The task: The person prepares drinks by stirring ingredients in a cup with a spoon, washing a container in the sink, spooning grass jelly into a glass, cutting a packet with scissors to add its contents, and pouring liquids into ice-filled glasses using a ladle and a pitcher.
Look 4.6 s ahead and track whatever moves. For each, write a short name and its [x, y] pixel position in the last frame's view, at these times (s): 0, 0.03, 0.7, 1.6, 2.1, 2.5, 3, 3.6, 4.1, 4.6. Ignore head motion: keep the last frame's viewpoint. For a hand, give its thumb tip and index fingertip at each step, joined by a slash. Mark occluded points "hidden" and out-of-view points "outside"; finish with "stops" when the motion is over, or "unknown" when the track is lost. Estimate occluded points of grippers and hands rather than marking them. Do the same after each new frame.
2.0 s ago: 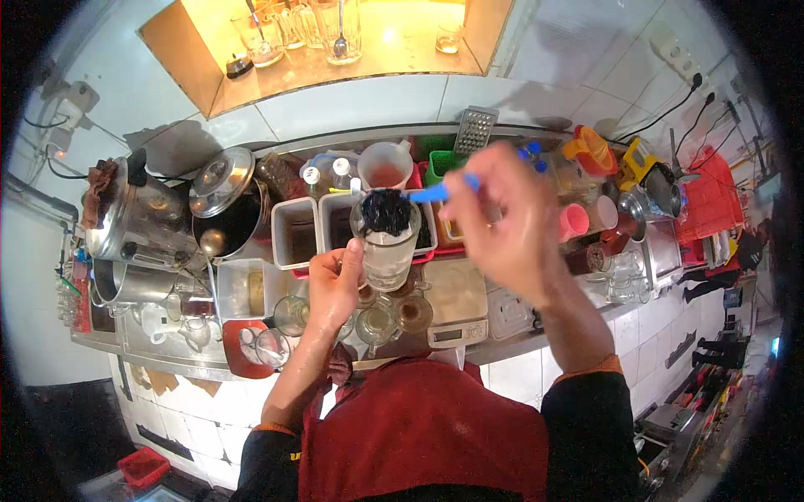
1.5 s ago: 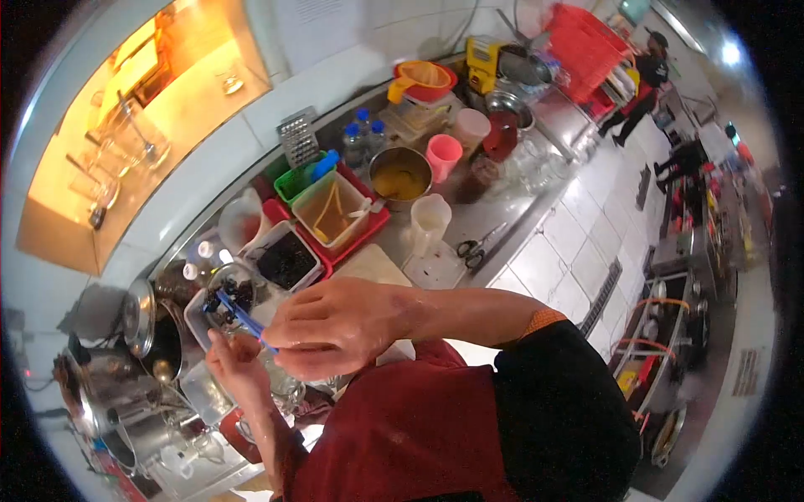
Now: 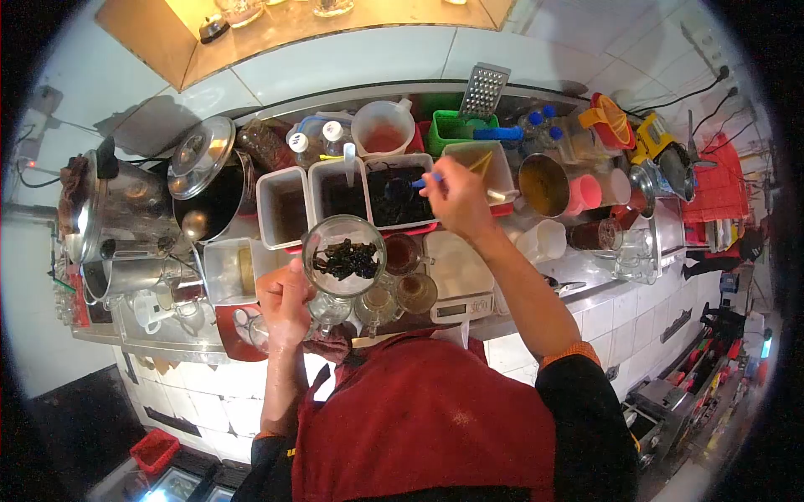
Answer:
clear glass mug with ice and grass jelly: [344, 256] [344, 257] [355, 244] [379, 227] [380, 233] [363, 248] [518, 313] [607, 269] [613, 266] [613, 266]
blue plastic spoon: [416, 184] [416, 187] [440, 164] [436, 199] [450, 168] [426, 184] [421, 198] stops
left hand: [294, 264]/[303, 294] [293, 265]/[303, 295] [306, 246]/[307, 292] [326, 216]/[333, 266] [325, 227]/[326, 276] [308, 243]/[308, 285] [476, 295]/[467, 299] [592, 263]/[589, 277] [597, 283]/[589, 287] [536, 344]/[528, 347]
right hand: [428, 175]/[437, 179] [422, 181]/[431, 184] [464, 142]/[467, 148] [490, 221]/[503, 226] [553, 179]/[550, 188] [442, 189]/[453, 190] [546, 311]/[552, 299] [625, 327]/[624, 322] [654, 302]/[652, 294] [631, 168]/[630, 163]

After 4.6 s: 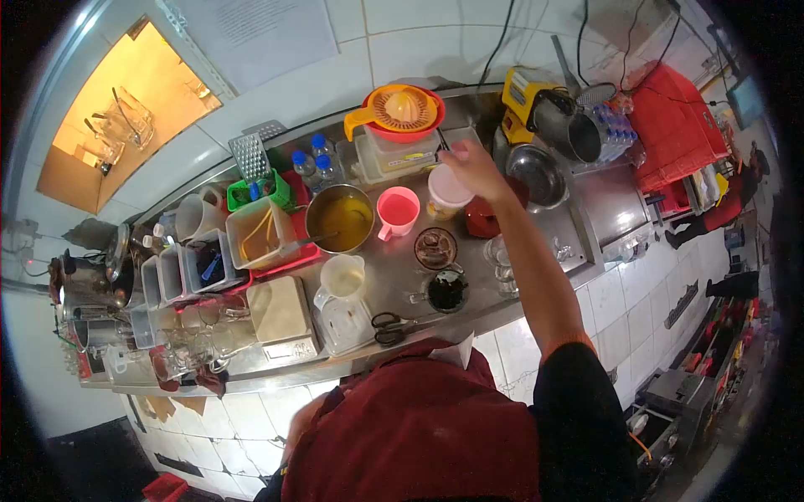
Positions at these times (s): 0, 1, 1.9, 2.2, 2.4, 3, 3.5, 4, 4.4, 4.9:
orange juicer stacked on red bowl and container lid: [402, 113] [407, 106] [446, 85] [456, 84] [451, 94] [374, 119] [390, 120] stops
yellow and blue packet: hidden hidden [391, 161] [399, 149] [389, 124] [358, 153] [341, 165] [366, 350] [370, 429] [343, 450]
left hand: [344, 389]/[353, 391] [385, 131]/[378, 131] [396, 151]/[408, 136] [386, 143]/[400, 131] [356, 130]/[356, 125] [358, 152]/[361, 143] [341, 162]/[345, 154] [379, 338]/[363, 334] [362, 440]/[333, 430] [338, 460]/[331, 453]
right hand: [443, 155]/[453, 147] [424, 118]/[440, 109] [471, 109]/[476, 96] [476, 107]/[483, 96] [471, 116]/[480, 102] [415, 123]/[430, 113] [422, 134]/[442, 100] [385, 337]/[391, 326] [394, 434]/[400, 422] [350, 456]/[360, 445]

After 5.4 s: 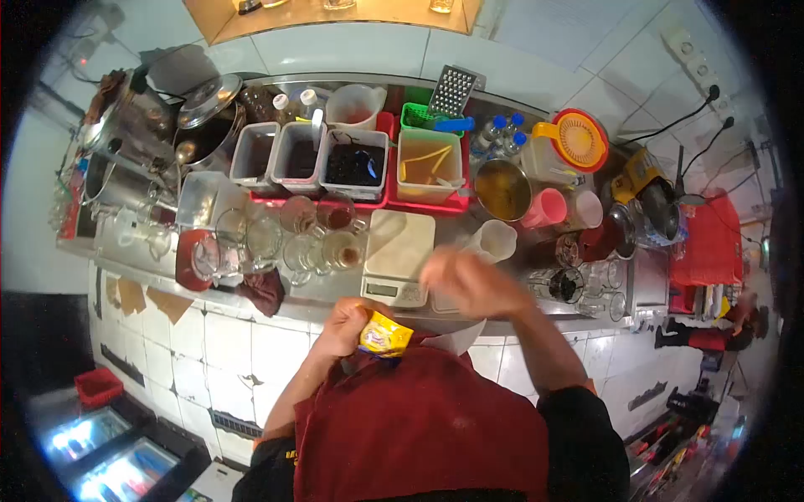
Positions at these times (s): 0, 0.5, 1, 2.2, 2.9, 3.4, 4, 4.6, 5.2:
yellow and blue packet: [384, 335] [280, 301] [257, 288] [456, 307] [503, 341] [511, 341] [501, 323] [569, 307] [574, 300]
black-handled scissors: [500, 298] [500, 298] [493, 302] [539, 362] [522, 362] [530, 353] [520, 325] [525, 301] [530, 274]
left hand: [362, 317]/[385, 328] [273, 296]/[288, 296] [251, 280]/[263, 279] [466, 305]/[466, 300] [508, 351]/[509, 344] [522, 349]/[516, 341] [509, 326]/[504, 320] [577, 309]/[568, 303] [561, 311]/[556, 308]
right hand: [430, 285]/[432, 282] [468, 108]/[466, 121] [496, 296]/[499, 303] [529, 377]/[538, 362] [540, 393]/[533, 364] [538, 386]/[538, 356] [527, 346]/[531, 330] [566, 317]/[558, 307] [582, 302]/[570, 309]

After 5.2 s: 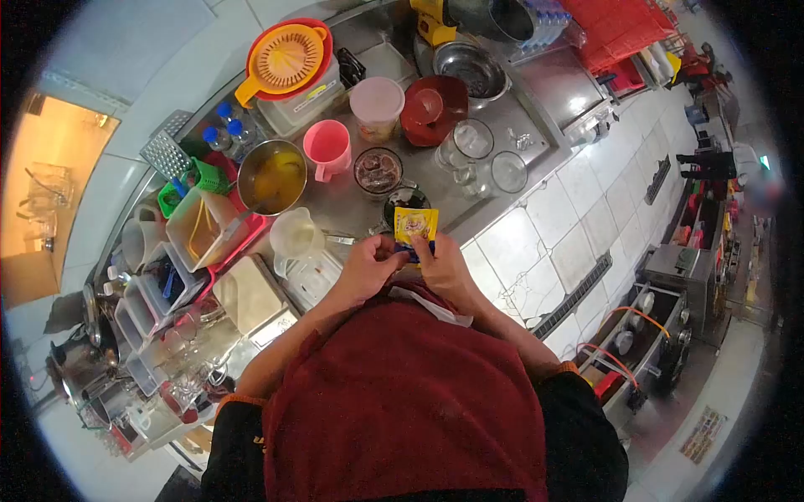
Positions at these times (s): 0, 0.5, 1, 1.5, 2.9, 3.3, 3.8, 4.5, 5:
yellow and blue packet: [416, 230] [406, 234] [407, 228] [415, 221] [419, 215] [406, 210] [405, 213] [413, 209] [412, 207]
left hand: [405, 257]/[399, 254] [395, 242]/[387, 233] [394, 255]/[396, 242] [397, 280]/[393, 270] [342, 273]/[346, 284] [341, 271]/[348, 282] [344, 276]/[346, 287] [340, 273]/[345, 287] [349, 277]/[356, 289]
right hand: [417, 233]/[418, 243] [406, 243]/[395, 243] [405, 225]/[393, 230] [410, 230]/[407, 238] [414, 228]/[418, 234] [415, 226]/[419, 235] [416, 217]/[423, 235] [420, 219]/[423, 230] [411, 212]/[429, 226]

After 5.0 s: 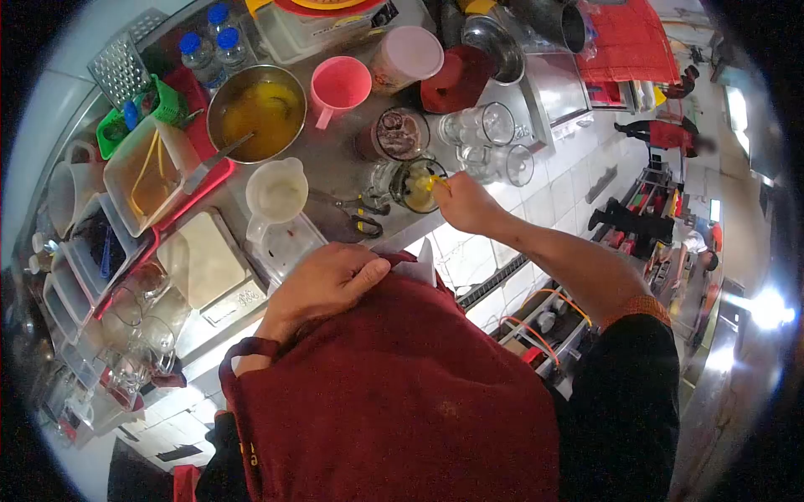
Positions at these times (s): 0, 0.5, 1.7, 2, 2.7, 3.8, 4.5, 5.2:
clear glass mug with ice and grass jelly: [413, 183] [413, 183] [413, 183] [413, 183] [412, 191] [89, 403] [67, 371] [65, 364]
small steel ladle with flat handle: hidden hidden hidden hidden [57, 282] [52, 292] [29, 322] hidden
left hand: [384, 266]/[373, 274] [402, 289]/[400, 293] [386, 234]/[389, 254] [372, 230]/[355, 202] [396, 233]/[391, 246] [107, 428]/[106, 432] [88, 400]/[92, 409] [86, 393]/[91, 400]
right hand: [436, 189]/[447, 206] [436, 200]/[435, 206] [574, 149]/[571, 151] [465, 249]/[460, 254] [510, 241]/[501, 242] [52, 298]/[55, 287] unknown

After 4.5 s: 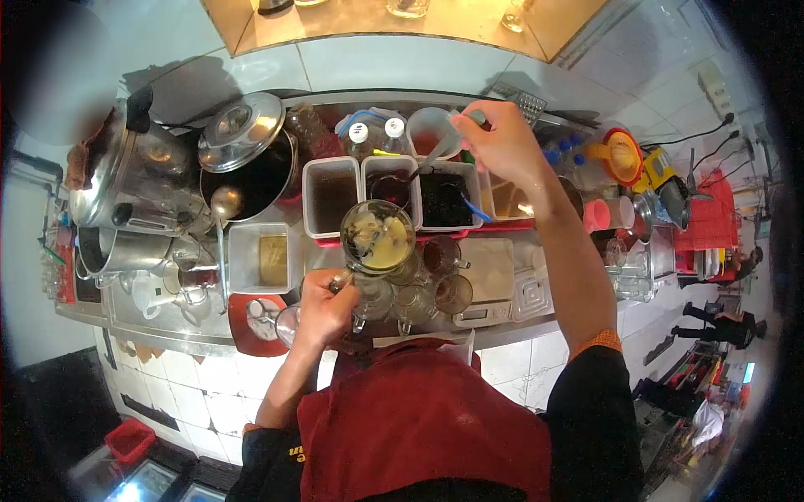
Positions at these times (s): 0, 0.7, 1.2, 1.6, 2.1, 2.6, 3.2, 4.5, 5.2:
clear glass mug with ice and grass jelly: [379, 241] [383, 234] [377, 230] [373, 234] [359, 275] [477, 288] [607, 292] [632, 288] [632, 288]
small steel ladle with flat handle: [430, 161] [457, 134] [448, 214] [421, 287] [461, 197] [521, 232] hidden hidden hidden
left hand: [351, 291]/[340, 304] [361, 281]/[359, 293] [356, 280]/[354, 294] [352, 290]/[350, 310] [341, 346]/[336, 366] [463, 360]/[456, 369] [609, 305]/[606, 307] [639, 295]/[633, 299] [597, 332]/[588, 333]
right hand: [456, 120]/[458, 128] [510, 65]/[511, 87] [502, 280]/[523, 276] [481, 404]/[500, 409] [526, 206]/[524, 205] [500, 262]/[506, 248] [636, 365]/[633, 363] [763, 241]/[766, 244] [733, 274]/[735, 272]

